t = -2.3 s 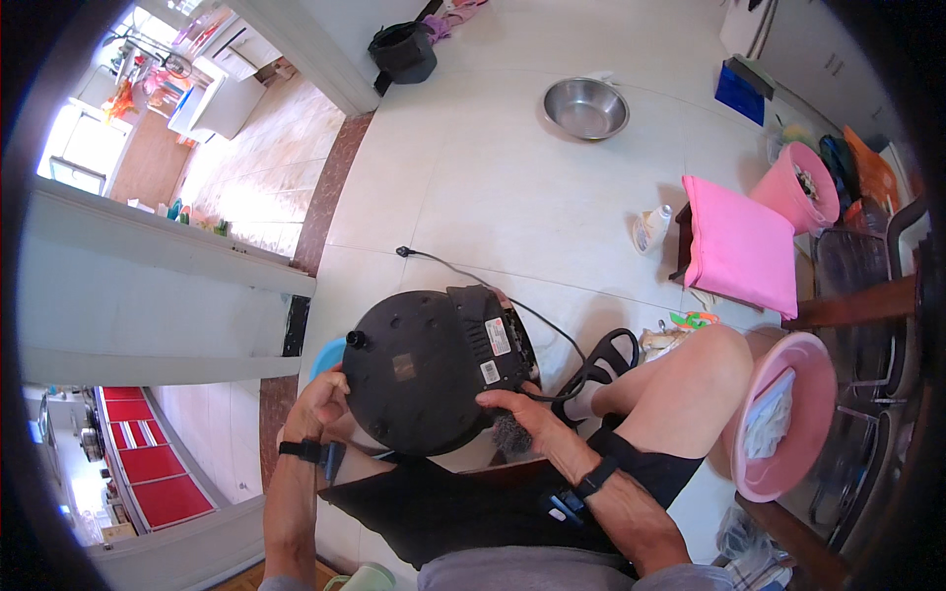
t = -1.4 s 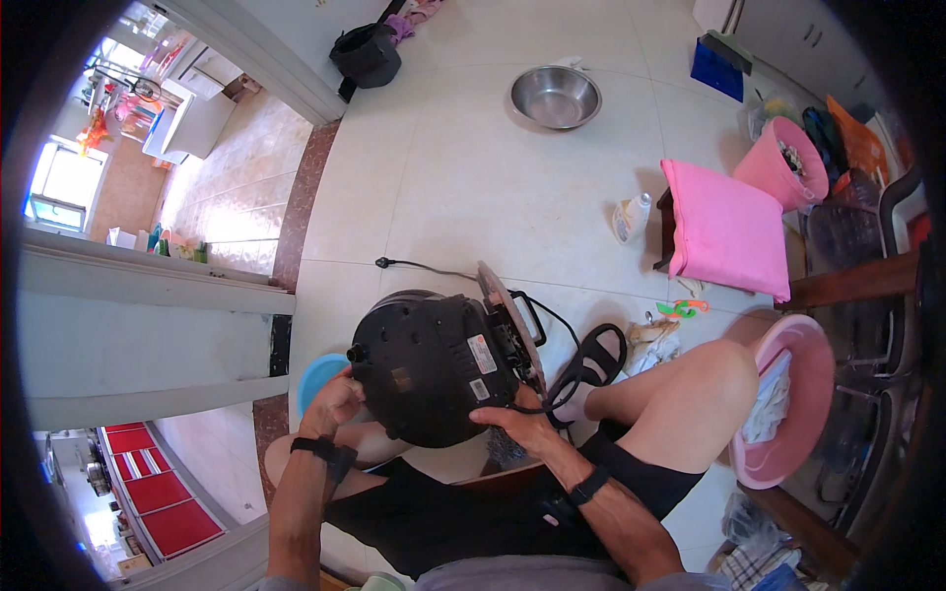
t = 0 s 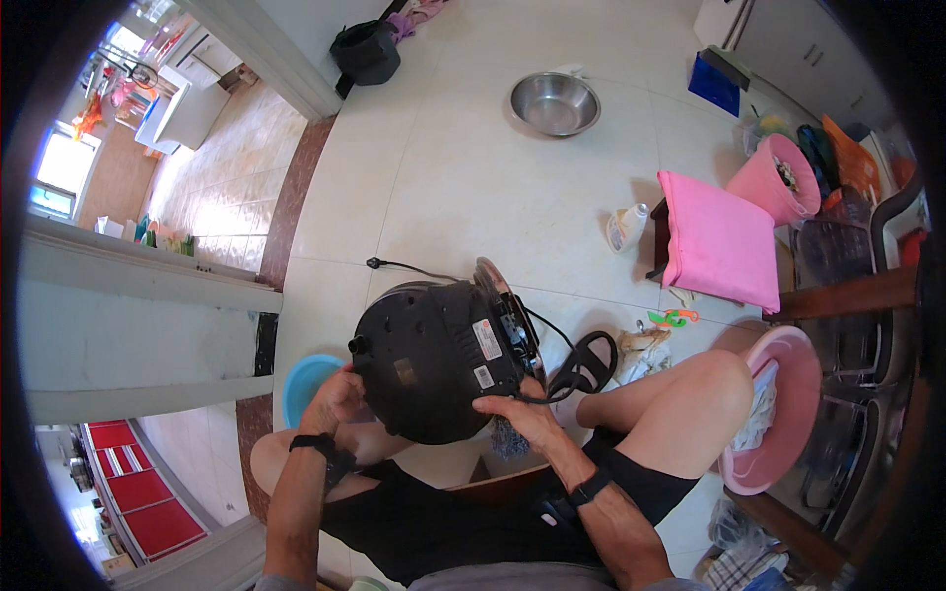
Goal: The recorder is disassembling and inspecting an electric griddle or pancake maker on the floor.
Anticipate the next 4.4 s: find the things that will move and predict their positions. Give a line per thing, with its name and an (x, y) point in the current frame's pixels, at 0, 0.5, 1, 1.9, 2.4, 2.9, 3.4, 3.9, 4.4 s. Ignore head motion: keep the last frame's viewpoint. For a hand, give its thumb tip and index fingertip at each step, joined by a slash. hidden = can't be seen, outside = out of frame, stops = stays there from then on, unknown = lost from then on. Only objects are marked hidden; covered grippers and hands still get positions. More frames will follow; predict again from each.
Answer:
black electric griddle with cord: (440, 361) (441, 353) (430, 348) (423, 348) (423, 353) (426, 358) (430, 363) (447, 359) (458, 367)
steel wool scrubber: (510, 440) (502, 428) (484, 416) (471, 420) (479, 424) (490, 431) (500, 433) (525, 428) (539, 429)
left hand: (362, 390)/(367, 362) (363, 385)/(371, 360) (354, 385)/(368, 375) (345, 387)/(344, 378) (345, 387)/(352, 381) (353, 376)/(347, 378) (323, 329)/(313, 308) (432, 315)/(437, 280) (468, 330)/(457, 308)
right hand: (477, 402)/(480, 384) (473, 387)/(475, 366) (454, 376)/(454, 348) (442, 376)/(442, 353) (450, 392)/(446, 368) (460, 401)/(457, 378) (468, 403)/(465, 387) (494, 395)/(491, 382) (506, 406)/(500, 388)

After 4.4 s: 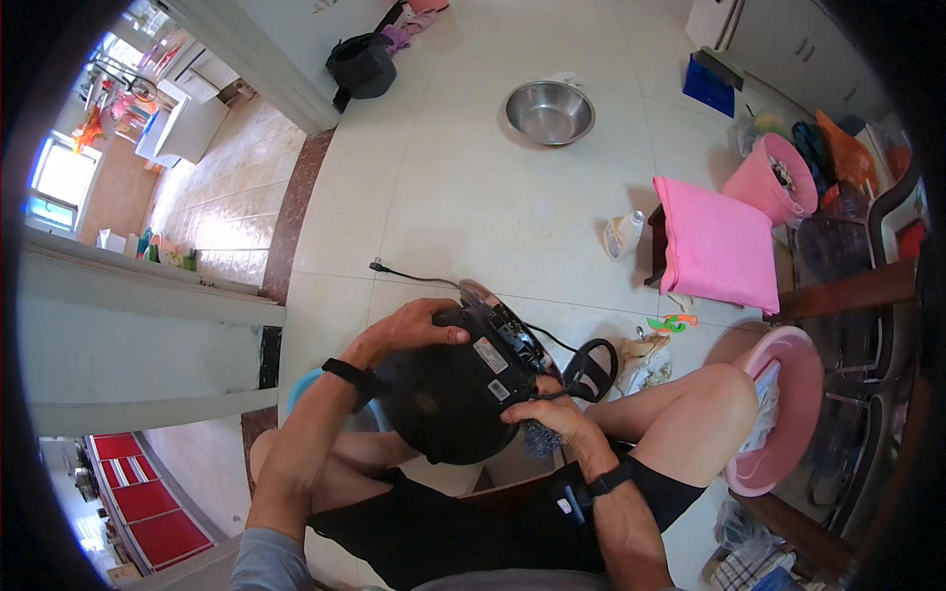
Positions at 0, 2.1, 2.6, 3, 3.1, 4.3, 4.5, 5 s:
black electric griddle with cord: (460, 378) (466, 388) (464, 392) (465, 391) (468, 391) (469, 391) (465, 397) (467, 400)
steel wool scrubber: (541, 437) (555, 428) (560, 429) (564, 446) (578, 447) (570, 252) stops
left hand: (468, 342)/(458, 320) (446, 374)/(444, 338) (445, 384)/(450, 354) (440, 382)/(450, 355) (438, 380)/(445, 354) (433, 384)/(443, 355) (431, 390)/(440, 362) (436, 395)/(447, 366)
right hand: (508, 415)/(502, 398) (523, 408)/(512, 380) (521, 402)/(515, 377) (525, 421)/(524, 394) (541, 426)/(547, 405) (555, 365)/(552, 333) (541, 361)/(539, 331) (540, 361)/(535, 328)

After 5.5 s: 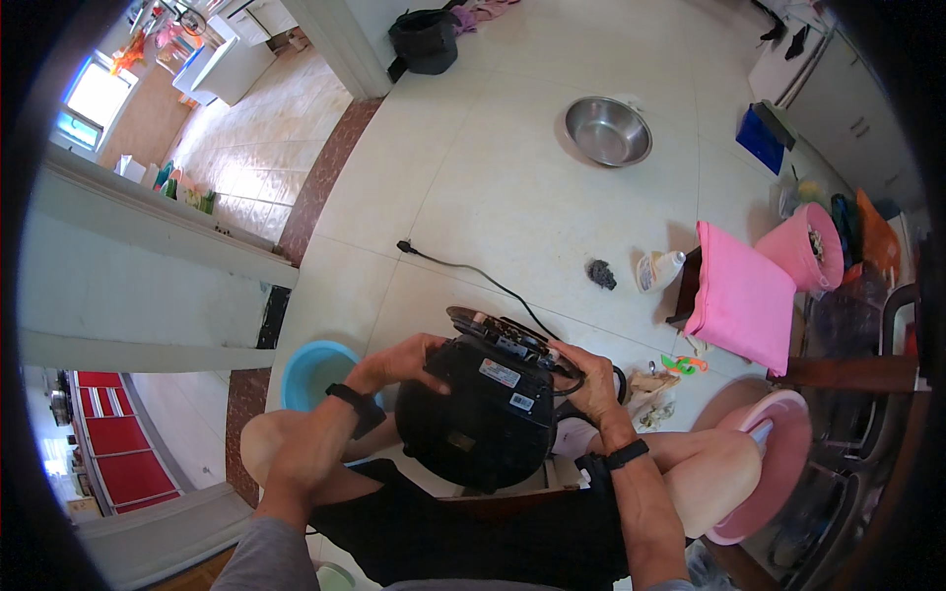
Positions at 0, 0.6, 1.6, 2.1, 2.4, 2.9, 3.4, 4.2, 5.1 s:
black electric griddle with cord: (479, 402) (467, 397) (453, 389) (456, 399) (459, 399) (453, 402) (456, 405) (467, 391) (465, 388)
left hand: (447, 397)/(462, 367) (421, 381)/(441, 352) (386, 376)/(410, 316) (379, 373)/(403, 318) (378, 378)/(409, 313) (367, 376)/(399, 314) (375, 382)/(408, 315) (412, 384)/(434, 332) (412, 396)/(437, 341)
right hand: (552, 377)/(553, 342) (538, 361)/(539, 336) (551, 347)/(564, 322) (562, 357)/(576, 332) (566, 361)/(580, 340) (564, 368)/(575, 343) (562, 370)/(570, 348) (559, 360)/(578, 333) (556, 368)/(578, 333)

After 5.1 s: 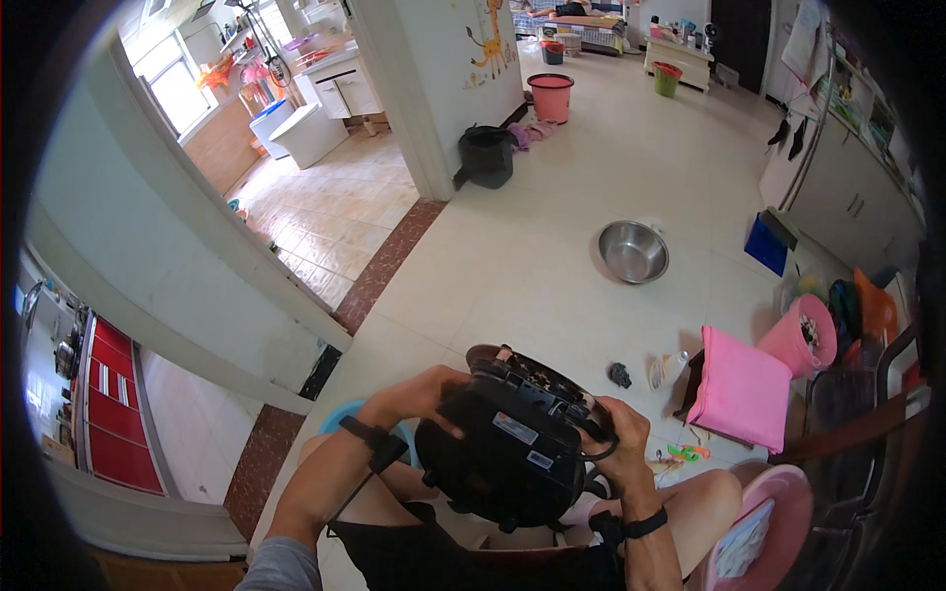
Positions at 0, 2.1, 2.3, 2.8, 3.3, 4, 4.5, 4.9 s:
black electric griddle with cord: (506, 437) (510, 457) (513, 464) (516, 474) (513, 478) (514, 473) (507, 466) (507, 466)
left hand: (461, 440)/(487, 401) (496, 459)/(506, 427) (508, 471)/(514, 437) (510, 483)/(521, 448) (510, 486)/(518, 454) (499, 480)/(506, 453) (492, 474)/(499, 446) (489, 471)/(495, 446)
right hand: (578, 427)/(596, 399) (580, 437)/(591, 418) (579, 450)/(588, 430) (577, 460)/(588, 443) (575, 465)/(583, 449) (585, 466)/(588, 450) (609, 469)/(604, 449) (583, 466)/(575, 437)

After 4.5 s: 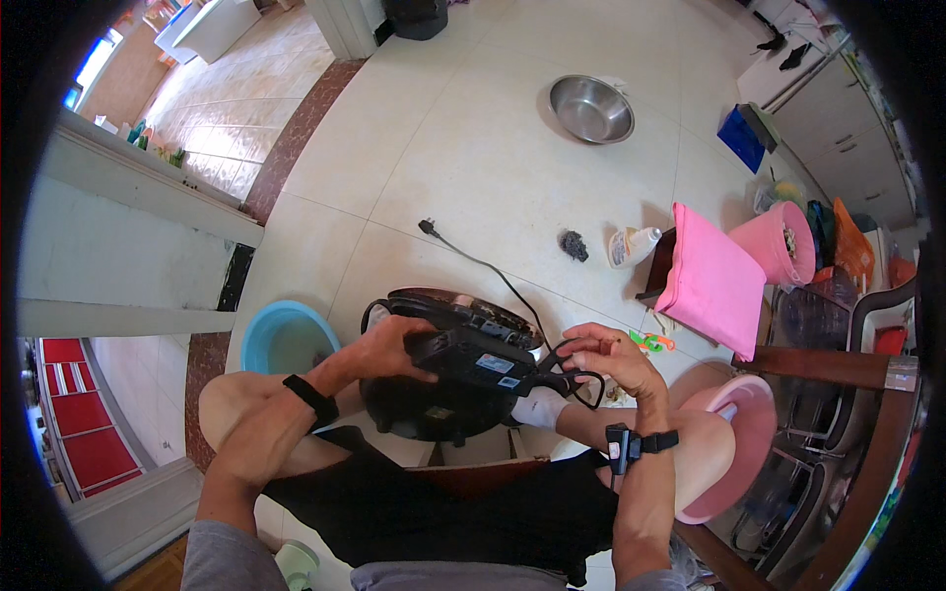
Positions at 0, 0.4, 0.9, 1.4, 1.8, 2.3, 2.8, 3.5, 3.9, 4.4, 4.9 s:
right hand: (573, 368)/(565, 341) (539, 360)/(528, 324) (525, 341)/(514, 333) (532, 349)/(521, 343) (536, 346)/(523, 339) (539, 345)/(526, 333) (545, 343)/(534, 336) (550, 337)/(540, 330) (552, 336)/(538, 327) (541, 337)/(531, 332) (526, 346)/(519, 335)

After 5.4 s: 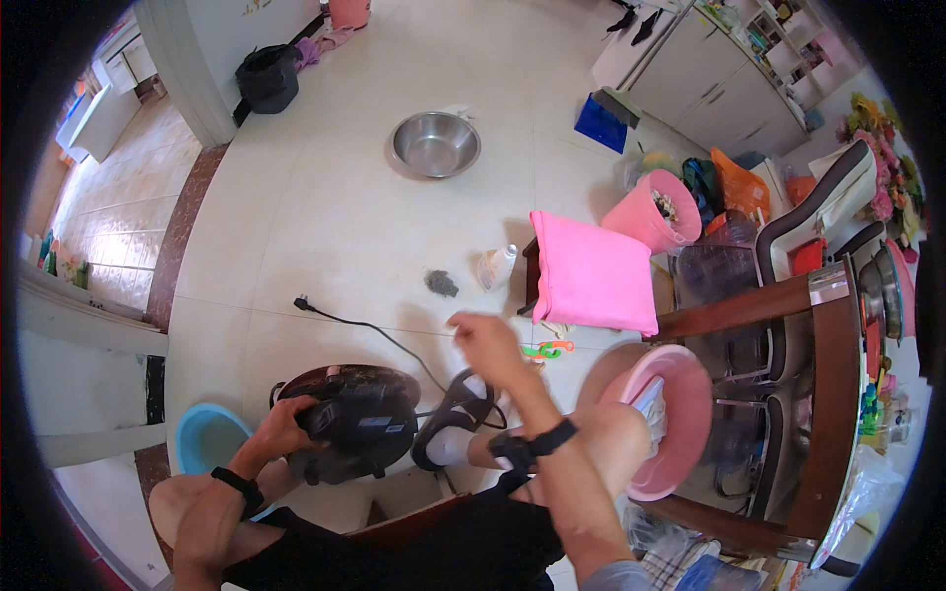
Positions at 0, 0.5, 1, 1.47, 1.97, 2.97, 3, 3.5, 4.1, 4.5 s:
dark toothbrush: hidden (515, 362) (515, 362) (515, 362) (519, 381) (624, 368) (639, 361) (430, 392) (417, 409) (418, 414)
left hand: (325, 449)/(321, 412) (322, 444)/(315, 411) (321, 446)/(316, 415) (315, 442)/(309, 412) (315, 440)/(311, 410) (325, 432)/(322, 400) (324, 433)/(319, 401) (338, 427)/(333, 396) stops
right hand: (461, 336)/(453, 323) (602, 339)/(598, 333) (522, 384)/(525, 380) (521, 381)/(530, 371) (523, 405)/(526, 409) (615, 360)/(613, 355) (632, 354)/(629, 347) (453, 395)/(449, 387) (412, 400)/(408, 390) (414, 408)/(408, 398)

